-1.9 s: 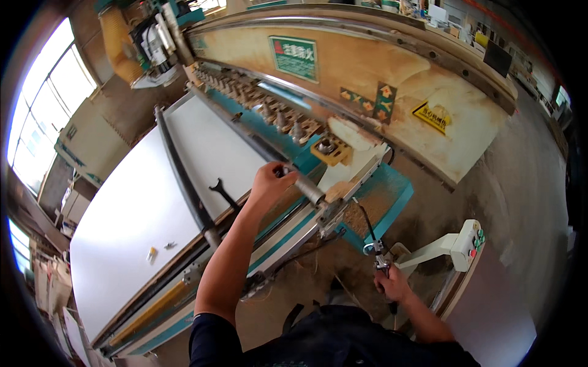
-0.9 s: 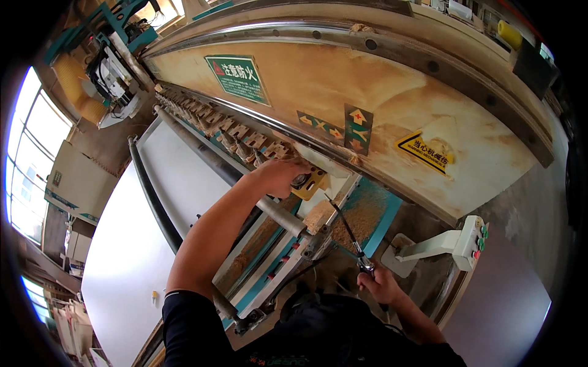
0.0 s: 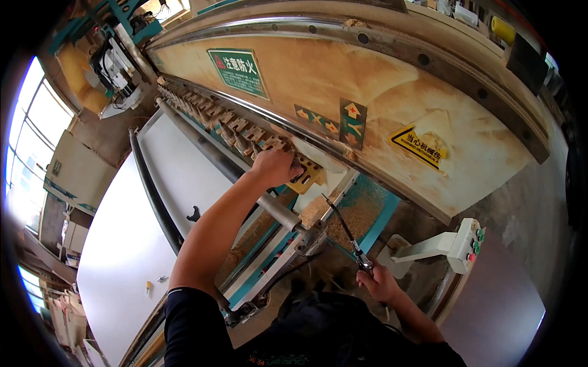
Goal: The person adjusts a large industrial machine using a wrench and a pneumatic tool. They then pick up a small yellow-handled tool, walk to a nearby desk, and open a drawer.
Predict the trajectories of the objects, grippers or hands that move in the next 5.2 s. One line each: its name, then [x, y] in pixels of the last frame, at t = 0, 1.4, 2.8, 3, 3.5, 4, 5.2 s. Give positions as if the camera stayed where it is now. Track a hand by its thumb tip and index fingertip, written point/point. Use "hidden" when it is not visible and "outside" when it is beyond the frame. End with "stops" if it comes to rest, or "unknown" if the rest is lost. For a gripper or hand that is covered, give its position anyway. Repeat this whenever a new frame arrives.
air blow gun with long nozzle: [361, 258] [276, 252] [266, 273] stops
round steel collet nut: [296, 166] [304, 161] [310, 162] [314, 160] stops
left hand: [290, 176]/[296, 158] [198, 277]/[193, 269] [222, 281]/[220, 279] stops
right hand: [358, 274]/[360, 263] [279, 262]/[279, 254] [297, 170]/[313, 154] [299, 171]/[319, 154] [298, 163]/[311, 146] [305, 167]/[313, 147] [303, 170]/[309, 148]

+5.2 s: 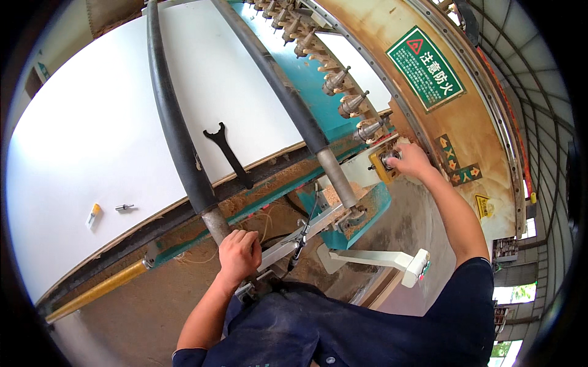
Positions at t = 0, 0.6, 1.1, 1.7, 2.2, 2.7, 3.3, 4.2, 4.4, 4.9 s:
right hand: [389, 163]/[395, 148] [388, 159]/[401, 160] [387, 151]/[405, 166] [390, 153]/[407, 167] [394, 158]/[406, 165] [392, 158]/[404, 157] [391, 160]/[404, 161] [390, 166]/[389, 146] [390, 157]/[400, 157] [390, 157]/[397, 150]

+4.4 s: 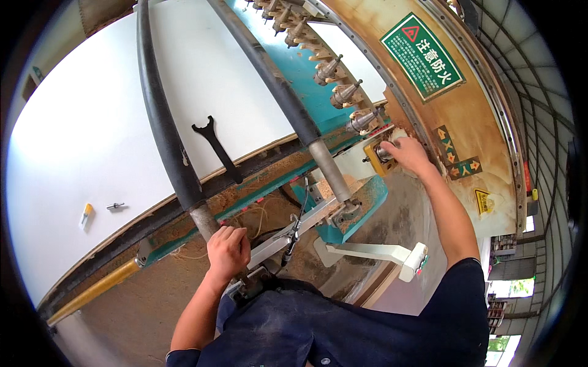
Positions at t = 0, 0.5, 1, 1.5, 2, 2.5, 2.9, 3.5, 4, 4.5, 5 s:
round steel collet nut: [385, 151] [388, 150] [386, 153] [387, 151] [385, 152] [389, 152] [385, 148] [401, 188] [327, 226] [310, 226] [307, 226]
left hand: [244, 237]/[244, 235] [243, 237]/[245, 233] [243, 239]/[245, 234] [243, 238]/[245, 233] [242, 238]/[244, 234] [242, 238]/[244, 234] [292, 207]/[295, 201] [402, 203]/[403, 188] [283, 239]/[278, 224] [268, 246]/[262, 235] [268, 249]/[263, 237]
right hand: [386, 150]/[396, 150] [385, 150]/[393, 142] [385, 148]/[399, 153] [385, 151]/[395, 144] [388, 151]/[399, 149] [384, 150]/[396, 150] [378, 152]/[389, 150] [419, 188]/[389, 178] [325, 236]/[328, 213] [310, 233]/[309, 216] [312, 232]/[310, 215]

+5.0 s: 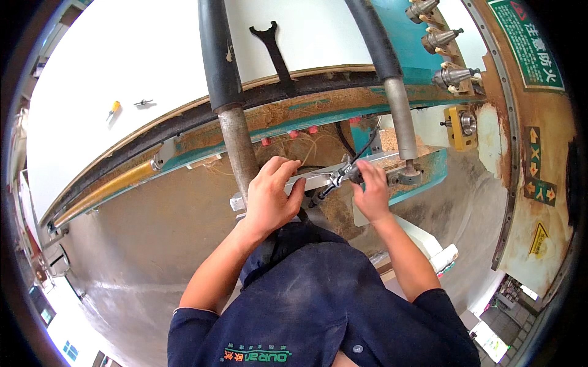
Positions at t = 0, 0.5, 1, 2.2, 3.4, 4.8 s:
air blow gun with long nozzle: [337, 178] [338, 176] [358, 198] [381, 175] [308, 177] [309, 175]
round steel collet nut: [355, 174] [401, 164] [465, 160] [489, 133] [472, 125] [472, 125]
left hand: [300, 184]/[298, 168] [332, 197]/[325, 169] [340, 222]/[339, 208] [361, 193]/[354, 180] [309, 197]/[298, 193] [316, 198]/[311, 189]
right hand: [357, 183]/[363, 163] [405, 166]/[402, 153] [483, 163]/[460, 136] [486, 139]/[495, 124] [471, 129]/[475, 116] [469, 123]/[477, 124]

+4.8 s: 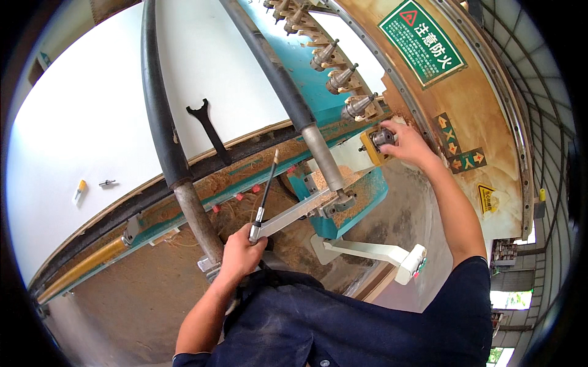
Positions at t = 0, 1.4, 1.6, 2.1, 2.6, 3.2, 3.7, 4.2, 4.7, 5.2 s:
air blow gun with long nozzle: [256, 225] [275, 201] [270, 215] stops
round steel collet nut: [384, 139] [375, 136] [387, 140] [395, 125] [389, 131] [382, 139] stops
yellow bit case cap: [82, 185] [82, 185] [82, 185] [85, 189] [180, 257] [243, 343] [180, 327] [135, 331] [145, 335] [234, 321]
clear plastic bit case tube: [77, 195] [77, 195] [77, 195] [78, 199] [114, 256] [239, 354] [159, 352] [136, 348] [139, 351] [220, 337]
steel router bit: [78, 193] hidden hidden hidden hidden hidden [201, 289] [180, 294] [203, 302] [249, 303]
left hand: [266, 242]/[261, 236] [278, 201]/[263, 187] [214, 209]/[201, 194] [87, 196]/[82, 189] [182, 262]/[179, 254] [252, 345]/[241, 340] [189, 338]/[178, 334] [162, 337]/[145, 323] [172, 334]/[154, 323] [237, 324]/[233, 310]
right hand: [379, 138]/[390, 135] [373, 133]/[384, 127] [389, 147]/[386, 123] [386, 128]/[395, 109] [194, 256]/[183, 240] [254, 339]/[254, 328] [189, 313]/[197, 325] [151, 329]/[152, 329] [163, 338]/[160, 306] [250, 322]/[244, 310]

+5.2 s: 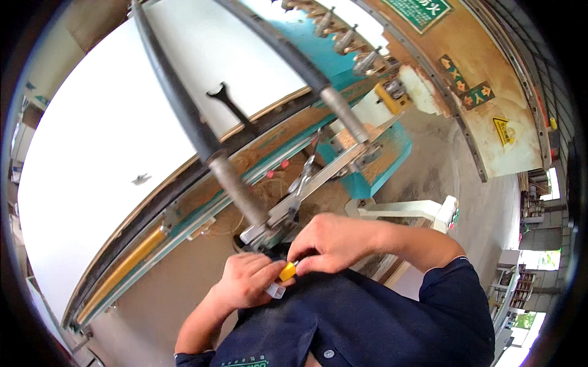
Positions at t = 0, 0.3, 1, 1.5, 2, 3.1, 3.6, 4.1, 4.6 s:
yellow bit case cap: [288, 272] [357, 227] [275, 178] [274, 175] [273, 174] [273, 176] [273, 176] [273, 176] [338, 114]
clear plastic bit case tube: [275, 290] [353, 239] [272, 185] [271, 182] [269, 181] [269, 182] [270, 182] [270, 183] [331, 114]
steel router bit: [297, 264] [348, 234] [406, 86] [403, 87] [405, 87] stops
left hand: [288, 281]/[283, 266] [340, 253]/[332, 242] [273, 197]/[266, 195] [272, 197]/[266, 195] [273, 197]/[266, 195] [271, 197]/[264, 197] [271, 197]/[264, 196] [271, 197]/[264, 197] [335, 150]/[327, 147]
right hand: [302, 273]/[295, 264] [353, 240]/[348, 234] [412, 88]/[414, 85] [411, 89]/[411, 85] stops

